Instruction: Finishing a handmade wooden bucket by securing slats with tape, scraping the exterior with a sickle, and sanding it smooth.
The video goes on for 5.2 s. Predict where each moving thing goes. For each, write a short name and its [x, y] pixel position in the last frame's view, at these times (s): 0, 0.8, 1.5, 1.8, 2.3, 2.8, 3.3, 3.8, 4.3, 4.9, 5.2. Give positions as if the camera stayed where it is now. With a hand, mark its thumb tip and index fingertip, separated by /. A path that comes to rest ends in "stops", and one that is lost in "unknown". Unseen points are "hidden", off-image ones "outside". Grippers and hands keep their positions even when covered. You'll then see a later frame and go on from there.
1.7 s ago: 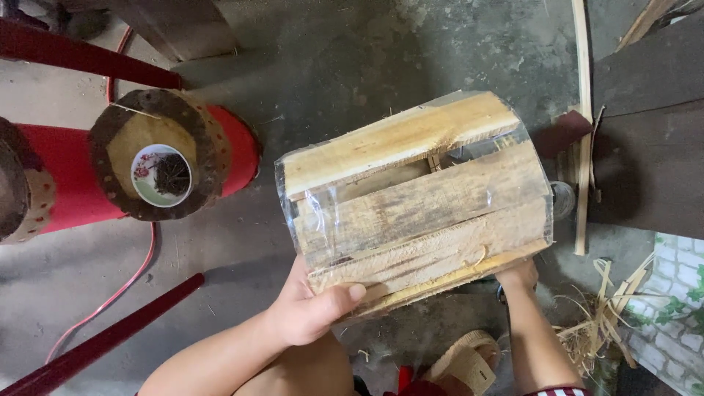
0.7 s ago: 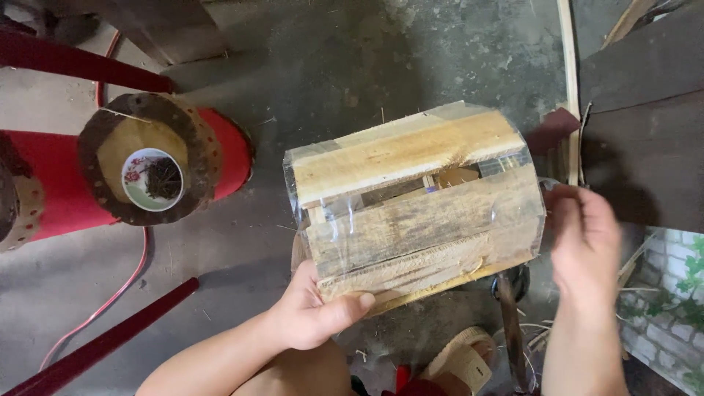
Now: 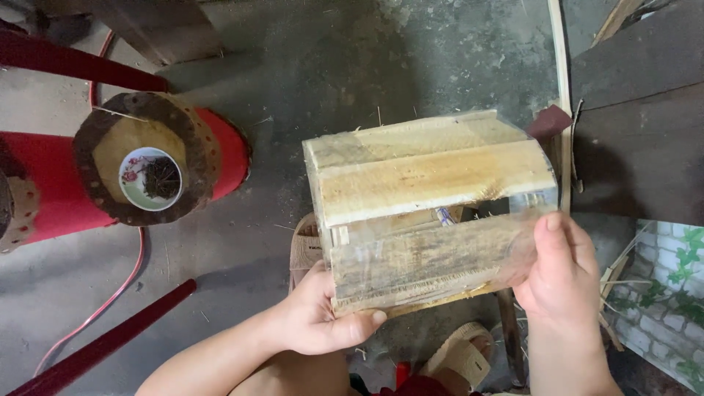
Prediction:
slatted wooden bucket: [429, 215] [436, 217] [396, 195] [368, 174] [376, 174] [365, 163] [354, 153] [350, 166] [354, 163] [349, 159] [352, 167]
curved black sickle: [508, 317] [508, 317] [508, 317] [490, 230] [496, 225] [381, 220] [333, 225] [392, 183] [333, 224] [313, 245] [325, 232]
left hand: [380, 315]/[363, 320] [281, 219]/[379, 204] [326, 253]/[327, 235] [325, 248]/[337, 236] [329, 236]/[340, 231] [344, 238]/[354, 223] [344, 245]/[346, 272] [338, 253]/[348, 223] [340, 255]/[359, 240] [340, 246]/[336, 275] [341, 253]/[353, 260]
right hand: [554, 220]/[525, 235] [555, 273]/[548, 302] [554, 210]/[539, 191] [487, 249]/[507, 244] [506, 252]/[517, 242] [463, 270]/[463, 269] [438, 282]/[447, 258] [467, 248]/[476, 241] [444, 263]/[453, 255] [431, 273]/[441, 260] [444, 272]/[451, 259]

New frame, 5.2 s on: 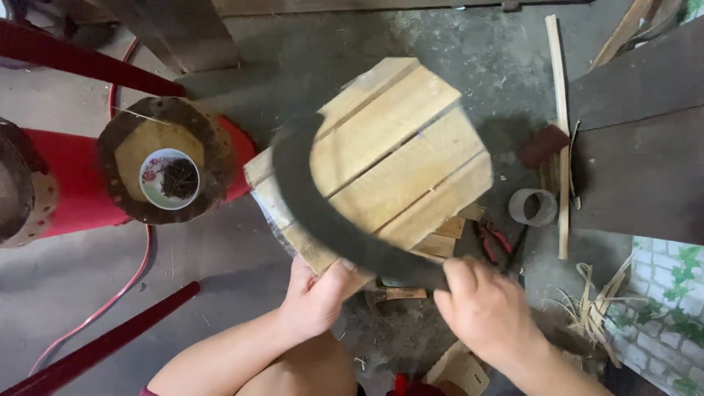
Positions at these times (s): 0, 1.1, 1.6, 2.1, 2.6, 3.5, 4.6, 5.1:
slatted wooden bucket: [370, 171] [363, 184] [364, 172] [359, 173] [355, 181] [399, 198] [402, 202] [406, 201]
curved black sickle: [339, 233] [398, 197] [336, 237] [349, 226] [384, 202] [508, 331] [512, 295] [512, 295]
left hand: [356, 251]/[368, 258] [344, 257]/[350, 269] [356, 253]/[376, 251] [344, 262]/[352, 265] [345, 262]/[355, 230] [349, 293]/[370, 291] [368, 282]/[379, 269] [376, 291]/[383, 288]
right hand: [449, 278]/[456, 265] [472, 259]/[478, 242] [444, 275]/[450, 266] [447, 273]/[449, 263] [456, 265]/[462, 265] [521, 255]/[529, 256] [541, 242]/[535, 245] [514, 257]/[506, 251]

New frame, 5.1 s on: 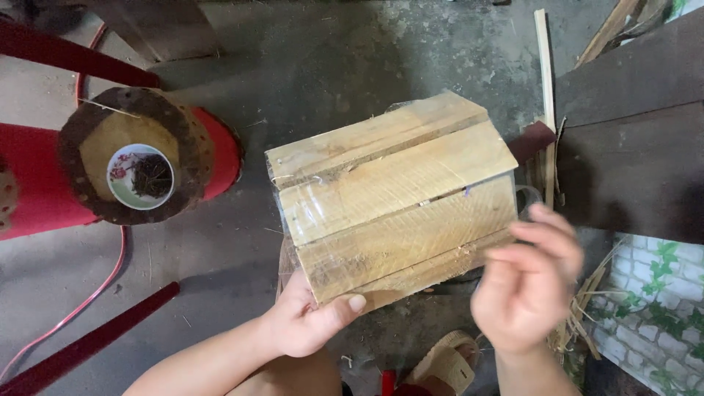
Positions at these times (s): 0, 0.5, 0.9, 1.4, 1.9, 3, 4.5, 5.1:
slatted wooden bucket: [393, 201] [415, 219] [432, 204] [360, 195] [376, 194] [368, 172] [347, 194] [358, 187]
curved black sickle: [500, 297] [500, 297] [500, 297] [500, 297] [484, 229] [351, 209] [381, 181] [477, 160]
left hand: [360, 297]/[368, 292] [376, 323]/[353, 325] [333, 295]/[373, 251] [307, 214]/[294, 187] [339, 223]/[339, 201] [335, 221]/[337, 222] [308, 224]/[297, 232] [325, 212]/[320, 209]
right hand: [503, 261]/[495, 253] [535, 212]/[512, 223] [548, 223]/[520, 209] [520, 184]/[516, 167] [486, 265]/[499, 267] [443, 270]/[460, 250] [455, 252]/[474, 245] [479, 202]/[491, 199]

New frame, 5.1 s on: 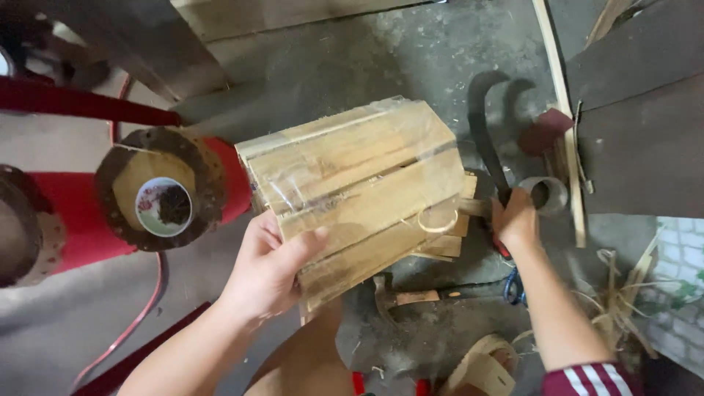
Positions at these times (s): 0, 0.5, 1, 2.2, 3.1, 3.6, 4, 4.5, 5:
slatted wooden bucket: [354, 198] [388, 191] [395, 204] [392, 215] [395, 210] [392, 206] [385, 209] [373, 210] [374, 209]
curved black sickle: [489, 156] [467, 148] stops
blue-handled scissors: [514, 282] [514, 282] [514, 282] [514, 282] [514, 282] [514, 282] [525, 269] [523, 264] [555, 298]
left hand: [325, 226]/[320, 223] [368, 217]/[375, 199] [391, 231]/[389, 216] [393, 220]/[391, 212] [400, 204]/[397, 202] [391, 201]/[385, 197] [382, 201]/[377, 196] [370, 202]/[369, 194] [379, 199]/[380, 192]
right hand: [497, 199]/[510, 194] [470, 218]/[486, 192] [467, 224]/[463, 223] [463, 230]/[457, 226] [479, 224]/[479, 220] [540, 235]/[542, 239] [513, 292]/[530, 287] [510, 293]/[528, 285] [531, 303]/[551, 306]

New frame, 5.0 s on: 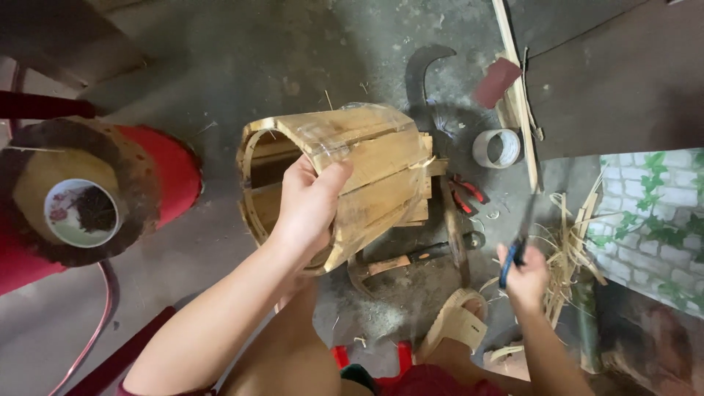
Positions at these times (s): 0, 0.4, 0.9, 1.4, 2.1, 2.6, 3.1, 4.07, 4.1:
slatted wooden bucket: [332, 181] [334, 178] [333, 178] [334, 181] [330, 203] [352, 208] [373, 203] [388, 202] [388, 202]
blue-handled scissors: [517, 244] [435, 209] [424, 195] [430, 202] [491, 226] stops
dark red sandpaper: [496, 82] [496, 82] [496, 82] [496, 82] [496, 82] [496, 82] [498, 79] [502, 134] [504, 138]
left hand: [336, 170]/[337, 163] [336, 153]/[337, 146] [339, 156]/[339, 147] [337, 156]/[336, 147] [378, 244]/[367, 253] [440, 247]/[413, 244] [456, 242]/[419, 206] [422, 186]/[414, 177] [421, 182]/[410, 174]
right hand: [496, 253]/[513, 252] [422, 243]/[464, 210] [412, 224]/[449, 198] [414, 218]/[438, 211] [485, 236]/[508, 228] [506, 101]/[505, 98] [486, 81]/[497, 76] [511, 134]/[523, 114] [511, 141]/[525, 124]

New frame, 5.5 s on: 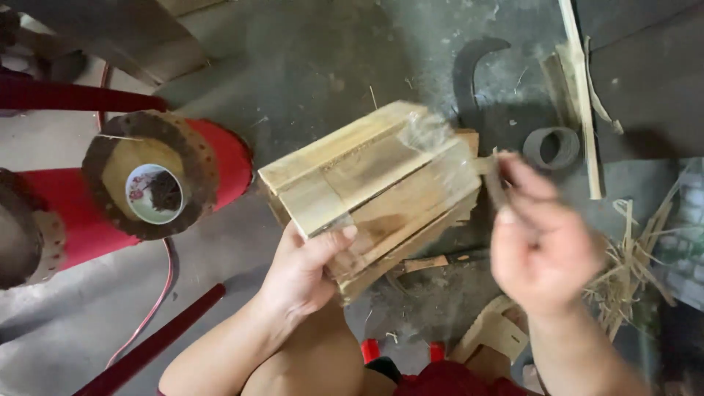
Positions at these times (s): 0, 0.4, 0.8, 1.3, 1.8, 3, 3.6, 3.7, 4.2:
slatted wooden bucket: [368, 196] [364, 144] [368, 162] [355, 158] [356, 158] [478, 240] [442, 195] [435, 198] [439, 210]
dark red sandpaper: [497, 187] [411, 181] [399, 184] [386, 257] [415, 254] [600, 296] [546, 218] [480, 221] [431, 255]
left hand: [355, 233]/[352, 198] [368, 240]/[365, 185] [372, 244]/[372, 211] [353, 231]/[343, 231] [353, 225]/[356, 192] [464, 212]/[466, 185] [397, 183]/[392, 177] [394, 180]/[390, 177] [396, 198]/[393, 192]
right hand: [507, 200]/[509, 190] [427, 187]/[426, 170] [391, 208]/[383, 191] [399, 261]/[381, 254] [451, 252]/[427, 242] [601, 225]/[599, 220] [553, 195]/[548, 185] [475, 205]/[460, 186] [434, 249]/[420, 234]

